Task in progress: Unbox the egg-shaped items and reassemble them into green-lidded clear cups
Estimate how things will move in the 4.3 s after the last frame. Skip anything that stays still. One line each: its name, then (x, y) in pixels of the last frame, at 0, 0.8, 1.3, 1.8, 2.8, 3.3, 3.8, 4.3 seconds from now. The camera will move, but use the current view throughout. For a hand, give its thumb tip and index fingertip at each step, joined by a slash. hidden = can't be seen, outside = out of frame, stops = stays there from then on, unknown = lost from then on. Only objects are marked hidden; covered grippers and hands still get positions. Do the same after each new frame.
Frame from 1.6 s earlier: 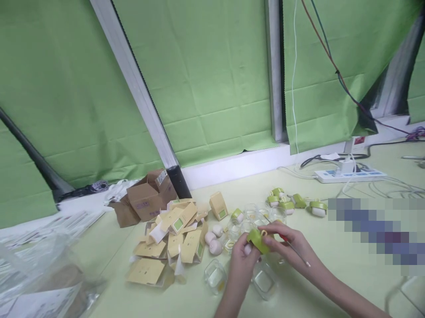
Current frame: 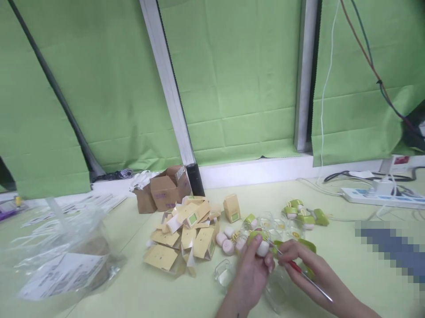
red-handled metal pick: (300, 271) (287, 261) (288, 243) (322, 248) (316, 231) (318, 238) (320, 247) (307, 278)
green plastic lid: (256, 238) (266, 240) (259, 241) (289, 240) (300, 223) (320, 232) stops
green plastic lid: (321, 216) (321, 216) (321, 216) (321, 216) (321, 216) (319, 213) (285, 236) (257, 233)
pale pink egg-shaped item: (262, 248) (270, 255) (266, 253) (265, 255) (254, 243) (242, 237) (232, 232) (232, 232)
pale pink egg-shaped item: hidden hidden hidden hidden hidden hidden (283, 245) (262, 243)
left hand: (257, 234)/(260, 236) (270, 248)/(272, 239) (275, 267)/(263, 232) (282, 252)/(271, 244) (259, 241)/(260, 242) (243, 234)/(241, 222) (279, 247)/(269, 231) (258, 234)/(259, 236)
right hand: (289, 267)/(286, 271) (286, 271)/(273, 264) (300, 262)/(290, 265) (294, 234)/(291, 240) (297, 232)/(293, 218) (315, 212)/(317, 210) (293, 244)/(299, 241) (287, 271)/(295, 285)

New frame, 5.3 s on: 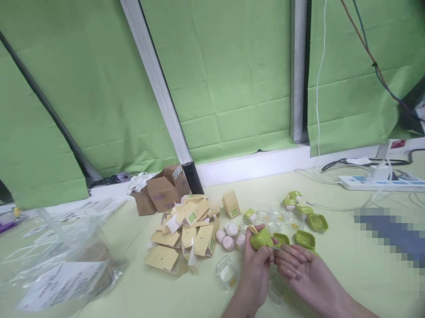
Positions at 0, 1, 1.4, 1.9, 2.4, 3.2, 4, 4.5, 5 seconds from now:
red-handled metal pick: (278, 249) (305, 272) (283, 255) (288, 259) (302, 239) (307, 246) (310, 254) hidden hidden
green plastic lid: (261, 238) (258, 236) (265, 238) (267, 240) (279, 242) (275, 234) (278, 248) (313, 232) hidden
pale pink egg-shaped item: (264, 249) (264, 249) (270, 252) (273, 252) (276, 258) (275, 257) (265, 255) (247, 237) (234, 224)
left hand: (274, 253)/(260, 228) (264, 237)/(265, 236) (272, 243)/(271, 242) (278, 258)/(270, 233) (287, 267)/(270, 237) (280, 246)/(281, 233) (281, 246)/(281, 247) (240, 229)/(244, 230) (246, 234)/(250, 222)
right hand: (287, 245)/(303, 259) (285, 260)/(281, 270) (284, 265)/(284, 272) (288, 262)/(286, 272) (282, 234)/(280, 239) (285, 233)/(283, 236) (285, 246)/(285, 248) (308, 241)/(303, 227) (293, 194)/(293, 192)

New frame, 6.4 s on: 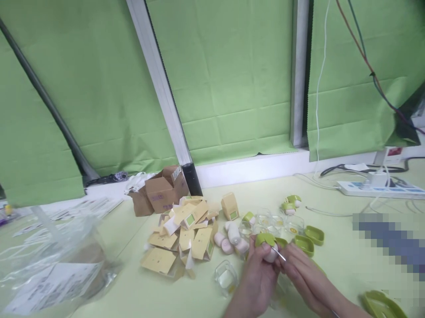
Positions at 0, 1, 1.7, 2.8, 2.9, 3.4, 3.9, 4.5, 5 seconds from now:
red-handled metal pick: (280, 255) (305, 245) (305, 253) hidden hidden (292, 208) (284, 267) (278, 259) (291, 253)
green plastic lid: (265, 239) (273, 242) (275, 248) (288, 243) stops
green plastic lid: (288, 206) (288, 206) (288, 206) (286, 205) (287, 205) (277, 221) (257, 232) (261, 242) (263, 243)
pale pink egg-shaped item: (270, 254) (268, 255) (261, 255) hidden hidden (241, 246) stops
pale pink egg-shaped item: (290, 211) (290, 211) (290, 211) hidden hidden (275, 232) (259, 243) (267, 256) (268, 257)
left hand: (268, 246)/(262, 240) (278, 250)/(261, 238) (280, 249)/(281, 252) (262, 233)/(264, 222) (265, 235)/(267, 224) (279, 239)/(257, 216) (252, 229)/(262, 235) (271, 255)/(267, 235) (272, 264)/(270, 232)
right hand: (285, 269)/(277, 275) (281, 236)/(275, 237) (279, 241)/(280, 251) (280, 197)/(278, 192) (279, 196)/(278, 192) (275, 204)/(277, 214) (275, 271)/(269, 276) (280, 273)/(279, 278) (281, 276)/(280, 276)

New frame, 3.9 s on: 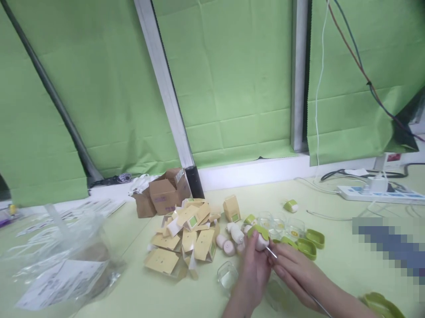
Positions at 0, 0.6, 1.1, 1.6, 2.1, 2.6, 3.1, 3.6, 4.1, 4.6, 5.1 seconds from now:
red-handled metal pick: (286, 267) (280, 259) (292, 253) (307, 246) (313, 254) (313, 259) (312, 260) (298, 242) (298, 231) (298, 222) (283, 258)
green plastic lid: (259, 232) (263, 242) (265, 244) (280, 255) (282, 248) (279, 248) (278, 247) (271, 237) (294, 236) stops
green plastic lid: (290, 205) (290, 205) (290, 205) (290, 205) (290, 205) (290, 205) (290, 205) (290, 205) (291, 204) (268, 222) (261, 236)
pale pink egg-shaped item: (262, 243) (269, 256) (270, 257) (277, 266) (273, 262) (274, 266) (273, 267) (266, 257) (253, 243) (243, 232) (243, 232)
pale pink egg-shaped item: (294, 208) (294, 208) (294, 208) (294, 208) (294, 208) (294, 208) (294, 208) (294, 208) (282, 219) (269, 230) (265, 248)
left hand: (255, 230)/(264, 236) (273, 255)/(268, 236) (274, 263)/(271, 233) (290, 274)/(268, 237) (285, 251)/(283, 251) (282, 248)/(280, 250) (281, 248)/(281, 246) (266, 241)/(267, 243) (267, 235)/(267, 221) (274, 232)/(265, 221) (265, 241)/(268, 244)
right hand: (277, 270)/(271, 276) (282, 273)/(281, 278) (283, 275)/(281, 277) (281, 234)/(299, 244) (286, 237)/(306, 256) (286, 240)/(306, 262) (285, 242)/(305, 263) (277, 238)/(289, 243) (283, 202)/(282, 197) (280, 214)/(283, 223) (281, 269)/(271, 272)

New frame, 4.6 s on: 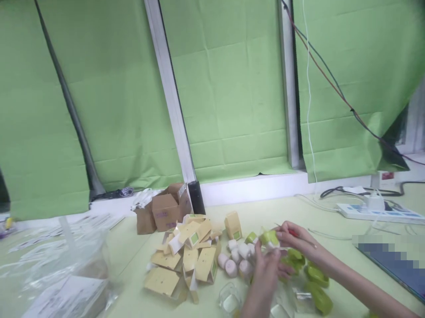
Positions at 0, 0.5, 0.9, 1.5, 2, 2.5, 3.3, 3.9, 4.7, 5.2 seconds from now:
red-handled metal pick: (299, 238) (285, 274) (287, 275) (318, 285) (310, 258) (311, 255) (315, 275) (308, 246) (340, 249) (327, 253)
green plastic lid: (269, 238) (263, 253) (267, 254) (268, 259) (290, 270) (283, 262) (280, 266) (289, 240) (277, 244) (277, 244)
pale pink egg-shaped item: (271, 246) (267, 265) (271, 265) (274, 270) (288, 284) (275, 271) (274, 283) (258, 261) (244, 242) (244, 242)
clear plastic cup: (230, 299) (230, 299) (230, 299) (230, 299) (230, 299) (230, 299) (230, 299) (230, 299) (232, 299) (244, 300)
left hand: (276, 249)/(267, 238) (267, 257)/(270, 261) (270, 257)/(276, 262) (281, 278)/(263, 245) (307, 298)/(274, 254) (293, 273)/(271, 264) (285, 267)/(285, 272) (260, 241)/(263, 240) (230, 279)/(227, 262) (245, 312)/(242, 289)
right hand: (281, 230)/(285, 240) (284, 289)/(274, 292) (287, 287)/(280, 295) (297, 262)/(301, 289) (286, 254)/(303, 263) (289, 250)/(304, 257) (288, 258)/(304, 273) (291, 243)/(303, 247) (333, 246)/(331, 249) (338, 251)/(321, 237)

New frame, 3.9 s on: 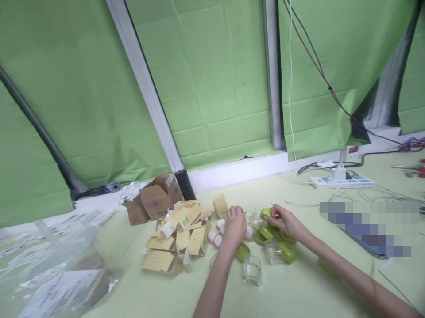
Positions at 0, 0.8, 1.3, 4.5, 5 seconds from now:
red-handled metal pick: (279, 217) (305, 216) (295, 219) stops
green plastic lid: (266, 214) (257, 218) stops
pale pink egg-shaped item: (240, 234) (229, 220) stops
clear plastic cup: (214, 263) (218, 266) (228, 264) (232, 279) (232, 279)
small yellow ring: hidden hidden hidden (253, 234) (261, 222)
left hand: (242, 218)/(245, 216) (216, 252)/(214, 239) (229, 273)/(227, 257) unknown
right hand: (267, 216)/(276, 218) (300, 214)/(299, 216) (304, 217)/(292, 207) (264, 215)/(260, 207) (253, 231)/(250, 232)

